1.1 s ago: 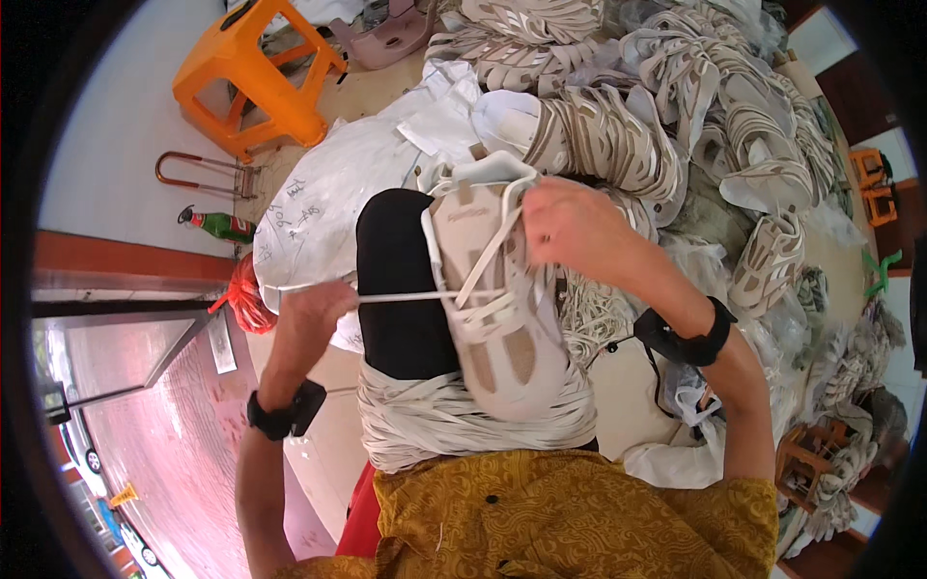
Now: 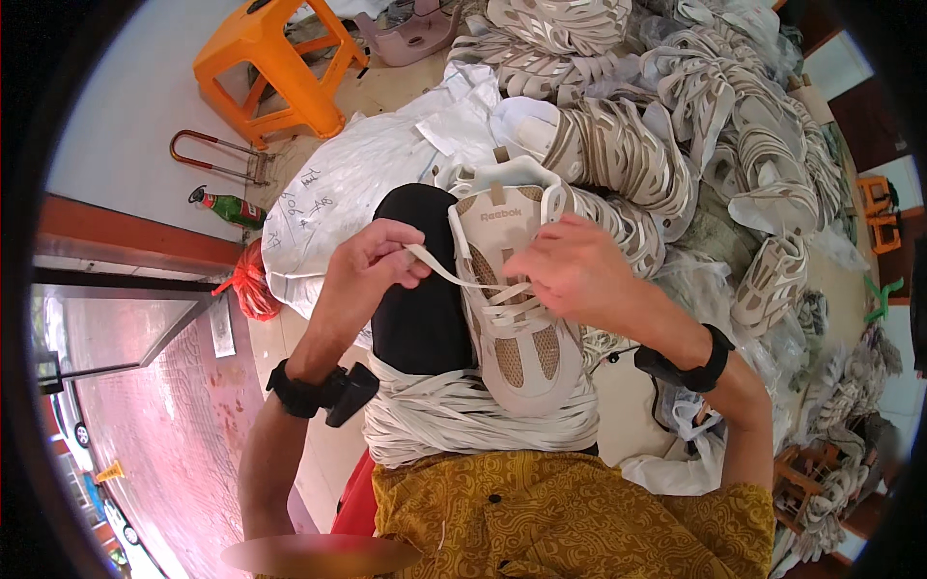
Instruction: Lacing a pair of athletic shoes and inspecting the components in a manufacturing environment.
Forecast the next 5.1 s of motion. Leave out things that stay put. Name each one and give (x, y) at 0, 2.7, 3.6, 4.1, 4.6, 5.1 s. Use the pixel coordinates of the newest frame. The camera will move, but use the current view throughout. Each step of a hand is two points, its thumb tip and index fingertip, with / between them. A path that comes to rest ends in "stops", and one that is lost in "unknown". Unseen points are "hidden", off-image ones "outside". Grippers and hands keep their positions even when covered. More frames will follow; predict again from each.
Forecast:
beige and white sneaker: (517, 287) (517, 287) (527, 307) (537, 300) (516, 286) (518, 287)
flat off-white shoelace: (504, 297) (522, 287) (523, 302) (539, 306) (531, 312) (521, 299)
left hand: (407, 252)/(418, 239) (342, 255)/(349, 249) (493, 310)/(498, 292) (488, 308)/(488, 296) (489, 293)/(494, 290) (472, 288)/(476, 285)
right hand: (541, 278)/(522, 274) (821, 178)/(800, 185) (535, 300)/(526, 300) (572, 184)/(570, 184) (550, 195)/(550, 190) (524, 187)/(525, 185)

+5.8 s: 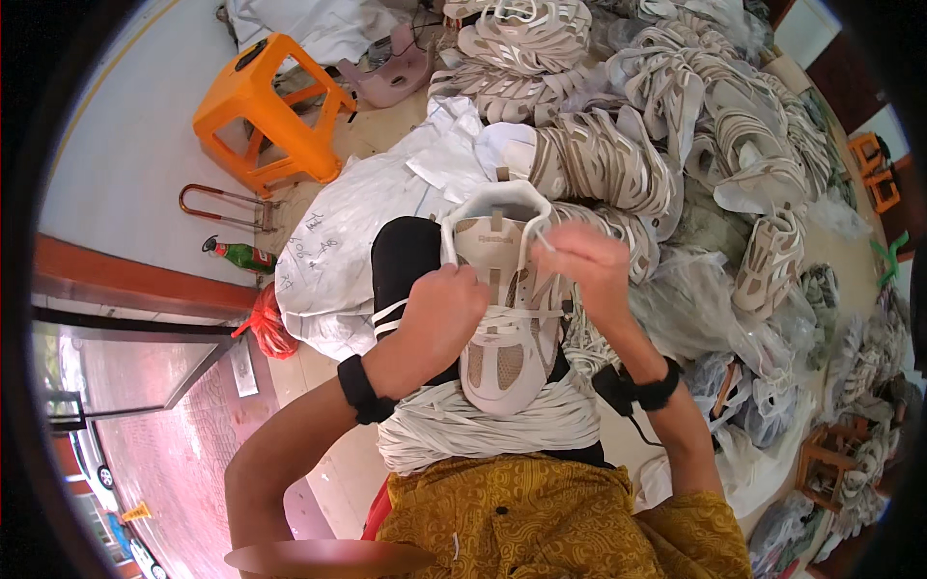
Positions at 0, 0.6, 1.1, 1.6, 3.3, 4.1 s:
flat off-white shoelace: (507, 316) (516, 315) (516, 315) (518, 314) (501, 298) (494, 301)
left hand: (474, 303)/(467, 301) (511, 289)/(511, 286) (510, 286)/(516, 283) (505, 295)/(507, 291) (464, 301)/(463, 276) (453, 291)/(445, 285)
right hand: (543, 258)/(543, 250) (540, 308)/(548, 307) (536, 308)/(543, 304) (538, 294)/(531, 264) (534, 287)/(519, 276) (531, 310)/(528, 297)

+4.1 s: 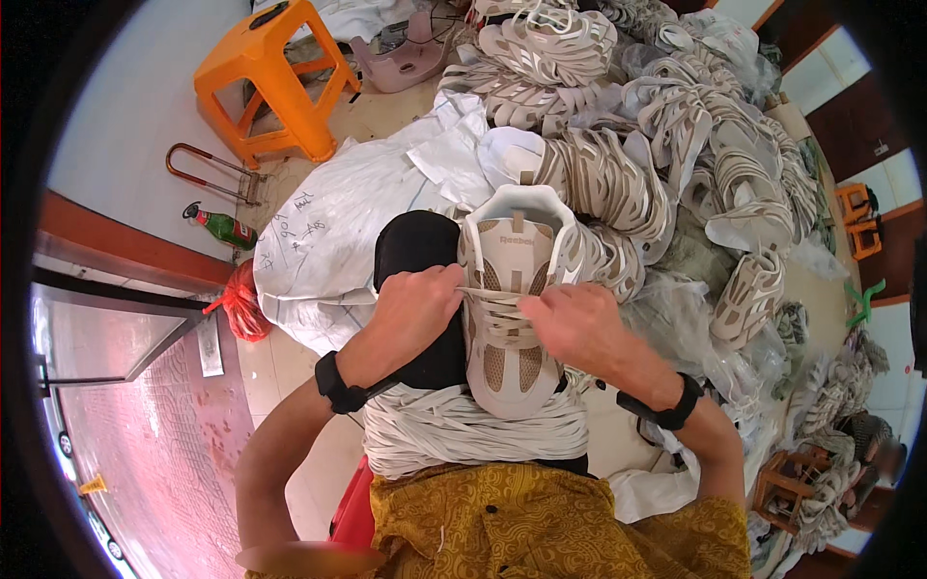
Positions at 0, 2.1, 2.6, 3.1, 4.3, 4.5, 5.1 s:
flat off-white shoelace: (503, 308) (516, 303) (530, 283) (572, 279) (495, 313) (494, 313) (510, 316)
left hand: (459, 294)/(452, 287) (209, 202)/(211, 190) (96, 256)/(99, 253) (96, 264)/(100, 263) (469, 291)/(471, 283) (468, 295)/(471, 288) (477, 293)/(469, 290)
right hand: (539, 321)/(540, 309) (854, 244)/(850, 232) (882, 292)/(876, 279) (872, 274)/(869, 272) (505, 316)/(509, 308) (503, 320)/(508, 311) (554, 306)/(551, 302)

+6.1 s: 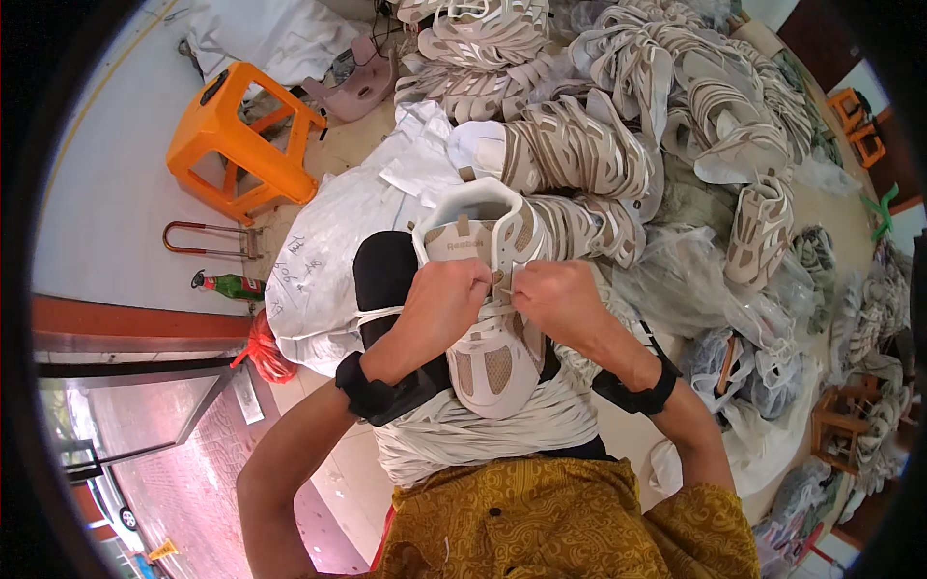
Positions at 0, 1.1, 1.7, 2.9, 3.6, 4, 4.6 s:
flat off-white shoelace: (490, 311) (490, 318) (473, 320) (471, 297) (480, 297) (478, 305) (473, 295)
left hand: (482, 283)/(483, 280) (489, 286)/(486, 288) (415, 260)/(430, 254) (255, 251)/(252, 251) (437, 311)/(444, 298) (439, 306)/(436, 301) (423, 302)/(420, 295)
right hand: (520, 295)/(530, 296) (517, 288)/(519, 268) (459, 313)/(459, 309) (665, 143)/(674, 144) (531, 271)/(514, 260) (493, 294)/(494, 287) (537, 275)/(528, 264)

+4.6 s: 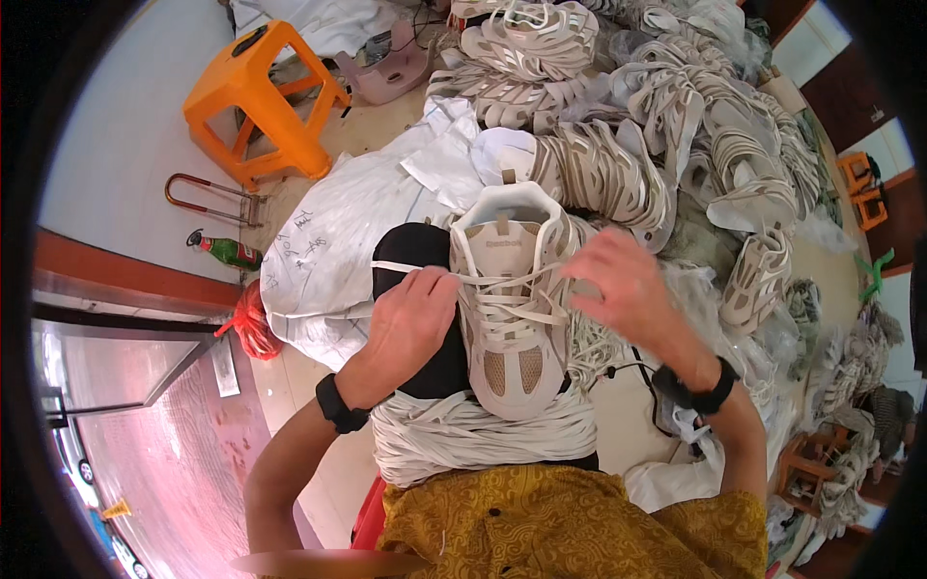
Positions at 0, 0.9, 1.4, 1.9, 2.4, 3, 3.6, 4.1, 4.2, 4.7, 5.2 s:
left hand: (451, 299)/(452, 292) (355, 270)/(360, 263) (349, 206)/(369, 192) (521, 182)/(512, 160) (393, 12)/(469, 21) (136, 214)/(143, 207) (105, 286)/(104, 280) (309, 229)/(323, 213) (437, 259)/(440, 250) (492, 287)/(494, 277) (482, 287)/(486, 276)
right hand: (572, 291)/(568, 278) (579, 288)/(578, 270) (583, 304)/(583, 307) (578, 158)/(557, 133) (519, 218)/(505, 157) (877, 247)/(873, 227) (827, 238)/(826, 212) (537, 285)/(540, 282) (544, 289)/(546, 285) (533, 290)/(539, 288) (520, 289)/(526, 282)

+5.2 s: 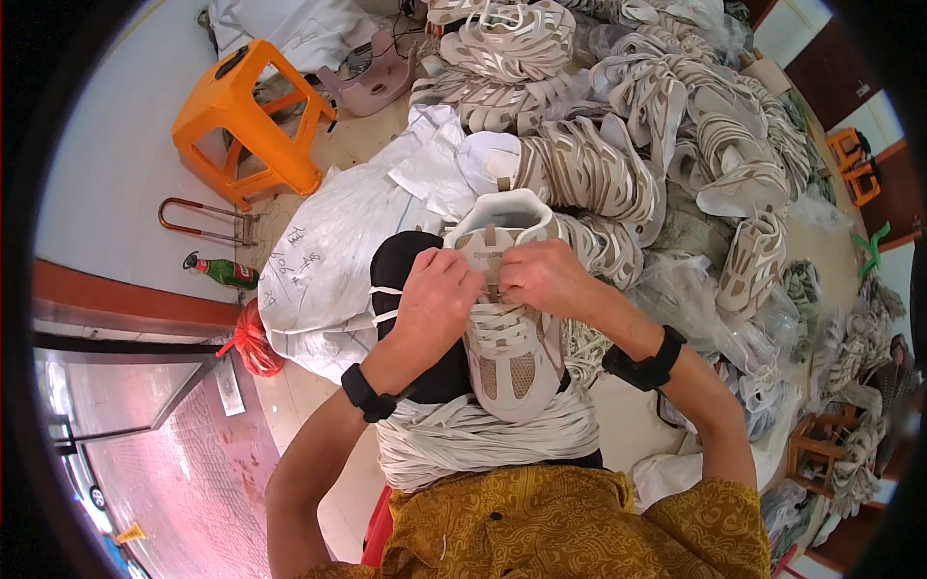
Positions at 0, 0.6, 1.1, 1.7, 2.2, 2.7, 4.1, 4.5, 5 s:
left hand: (471, 292)/(474, 282) (470, 288)/(473, 282) (469, 287)/(474, 283) (468, 289)/(472, 282) (476, 291)/(482, 284) (486, 294)/(493, 273) (480, 314)/(483, 309) (479, 291)/(481, 281) (481, 288)/(478, 280)
right hand: (509, 291)/(514, 285) (510, 287)/(510, 284) (507, 281)/(505, 274) (508, 278)/(501, 270) (509, 283)/(508, 277) (516, 289)/(515, 281) (534, 285)/(533, 282) (515, 288)/(523, 286) (515, 290)/(516, 283)

